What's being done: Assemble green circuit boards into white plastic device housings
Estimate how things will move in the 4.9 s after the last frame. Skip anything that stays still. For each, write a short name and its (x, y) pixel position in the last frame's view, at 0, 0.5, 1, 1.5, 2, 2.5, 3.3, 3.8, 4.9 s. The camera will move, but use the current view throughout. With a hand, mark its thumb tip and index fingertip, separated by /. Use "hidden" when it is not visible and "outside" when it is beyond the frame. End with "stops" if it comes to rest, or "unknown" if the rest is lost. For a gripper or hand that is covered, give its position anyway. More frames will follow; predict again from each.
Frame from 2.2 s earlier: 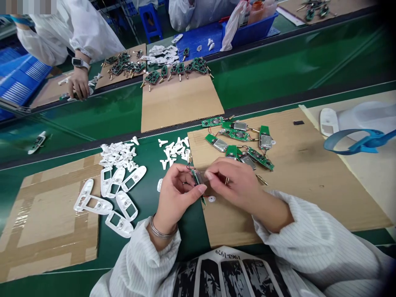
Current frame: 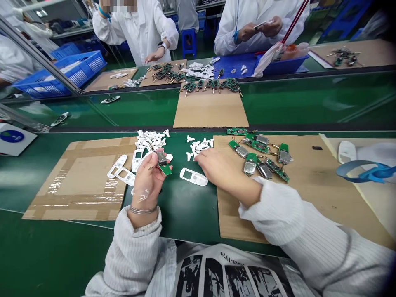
green circuit board with display: (162, 162) (182, 172) (209, 174) (215, 173) (220, 174) (218, 174) (234, 155) (214, 186) (222, 193)
white plastic probe tip: hidden (203, 155) (231, 162) (229, 167) (227, 172) (226, 173) (255, 155) (230, 177) (236, 183)
white plastic housing: (194, 177) (194, 177) (194, 177) (194, 177) (194, 177) (194, 177) (202, 166) (206, 156) (214, 181)
left hand: (157, 151)/(163, 150) (181, 166)/(186, 159) (217, 178)/(221, 165) (218, 175)/(221, 166) (222, 177)/(226, 168) (223, 179)/(224, 161) (198, 170)/(201, 167) (212, 154)/(205, 151) (217, 184)/(223, 171)
right hand: (203, 162)/(198, 164) (203, 155)/(199, 156) (233, 165)/(230, 159) (229, 169)/(227, 167) (227, 170)/(224, 170) (224, 175)/(216, 169) (246, 158)/(243, 149) (226, 182)/(217, 176) (231, 185)/(223, 180)

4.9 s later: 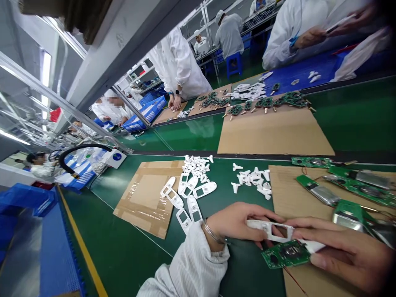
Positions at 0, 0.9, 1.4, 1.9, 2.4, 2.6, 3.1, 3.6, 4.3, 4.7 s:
green circuit board with display: (286, 254) (280, 224) (279, 221) (279, 238) (273, 226) (270, 222) (266, 214) (274, 210) (284, 217) (284, 210)
white plastic probe tip: (312, 246) (305, 224) (308, 223) (304, 252) (315, 273) (316, 276) (250, 191) (255, 191) (263, 195) (262, 191)
white plastic housing: (270, 230) (269, 217) (287, 216) (291, 240) (300, 258) (303, 262) (269, 214) (278, 210) (287, 218) (287, 210)
left hand: (276, 238)/(285, 219) (280, 218)/(288, 212) (287, 230)/(296, 214) (292, 252)/(301, 234) (300, 273)/(306, 253) (313, 287)/(321, 260) (254, 192)/(259, 199) (270, 202)/(266, 199) (290, 215)/(272, 199) (284, 207)/(266, 197)
right hand: (303, 245)/(287, 233) (302, 227)/(286, 212) (304, 227)/(294, 211) (305, 252)/(309, 247) (322, 269)/(309, 267) (320, 269)/(312, 272) (270, 231)/(273, 224) (279, 224)/(285, 229) (293, 219)/(305, 237) (286, 220)/(295, 229)

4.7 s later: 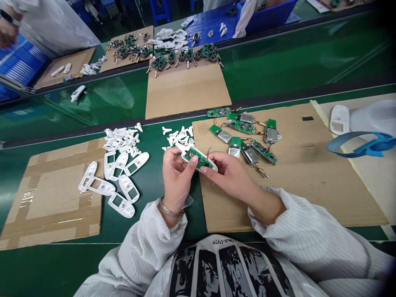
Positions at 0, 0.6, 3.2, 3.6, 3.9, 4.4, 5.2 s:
green circuit board with display: (199, 159) (198, 160) (194, 162) (192, 162) (190, 161) (191, 162) (189, 173)
white plastic housing: (200, 158) (200, 159) (197, 159) (196, 158) (193, 157) (193, 167) (192, 174)
right hand: (201, 166)/(207, 171) (198, 168)/(209, 168) (189, 210)/(183, 197) (189, 194)/(185, 195) (193, 195)/(189, 201) (218, 156)/(218, 156) (194, 162)/(199, 162)

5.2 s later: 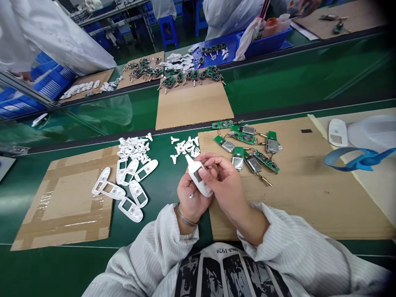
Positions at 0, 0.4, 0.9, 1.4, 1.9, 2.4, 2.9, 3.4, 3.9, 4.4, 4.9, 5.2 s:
green circuit board with display: (199, 175) (202, 176) (198, 175) (201, 179) (166, 155) (136, 135) (110, 118) stops
white plastic probe tip: (190, 161) (195, 163) (193, 159) (200, 161) (143, 96) (135, 100) (114, 110) stops
white plastic housing: (200, 178) (201, 175) (200, 180) (202, 185) (143, 101) (134, 106) (110, 119) stops
green circuit board with display: (238, 158) (238, 158) (238, 158) (238, 158) (236, 146) (235, 134) (234, 123) (209, 165) (196, 168) (204, 171) stops
left hand: (200, 170)/(203, 162) (202, 172)/(206, 167) (200, 169)/(206, 168) (206, 176)/(213, 172) (152, 101)/(147, 101) (154, 97)/(150, 91) (191, 158)/(195, 156) (197, 161)/(202, 157) (193, 163)/(196, 149) (200, 169)/(205, 158) (203, 170)/(208, 161) (207, 176)/(209, 162)
right hand: (201, 168)/(206, 169) (191, 182)/(201, 165) (204, 167)/(203, 169) (206, 175)/(207, 170) (227, 158)/(227, 160) (229, 150)/(231, 141) (232, 133)/(230, 124) (203, 171)/(202, 160) (220, 174)/(209, 176) (211, 165)/(211, 164) (208, 167)/(208, 166) (210, 168)/(213, 172)

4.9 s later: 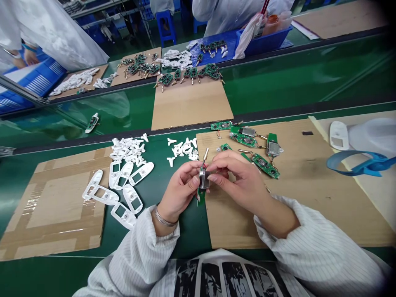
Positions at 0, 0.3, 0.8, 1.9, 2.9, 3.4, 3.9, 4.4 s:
green circuit board with display: (203, 180) (205, 180) (202, 182) (181, 167) (167, 179) (194, 184) (198, 180) (196, 181)
white plastic probe tip: hidden hidden hidden hidden (200, 155) (211, 172) stops
left hand: (201, 178)/(207, 166) (206, 183)/(208, 167) (200, 175)/(208, 168) (184, 161)/(189, 165) (176, 184)/(182, 166) (200, 185)/(207, 170) stops
right hand: (207, 174)/(207, 172) (208, 174)/(212, 179) (205, 184)/(203, 168) (179, 198)/(178, 190) (197, 156)/(197, 150) (213, 170)/(211, 169) (211, 175)/(207, 173) (212, 173)/(210, 171)

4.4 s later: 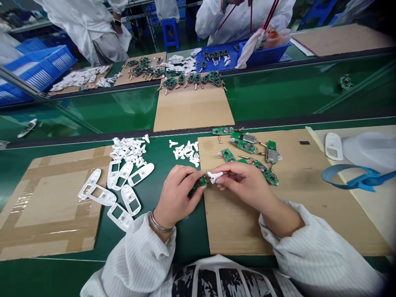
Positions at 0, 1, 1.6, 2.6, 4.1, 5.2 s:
green circuit board with display: (199, 183) (200, 184) (205, 175) (204, 178) (205, 191) (196, 181)
white plastic probe tip: (215, 177) (212, 179) (224, 171) (225, 174) (220, 184) (187, 162)
white plastic housing: (141, 174) (141, 174) (144, 172) (189, 170) (209, 185) (197, 183)
left hand: (202, 186)/(207, 174) (208, 188)/(206, 175) (141, 173)/(138, 174) (194, 166)/(191, 164) (216, 199)/(220, 184) (187, 168)/(196, 165)
right hand: (214, 177)/(211, 174) (212, 181)/(204, 176) (219, 174)/(213, 167) (221, 176)/(211, 168) (218, 187)/(216, 179) (217, 187)/(210, 181)

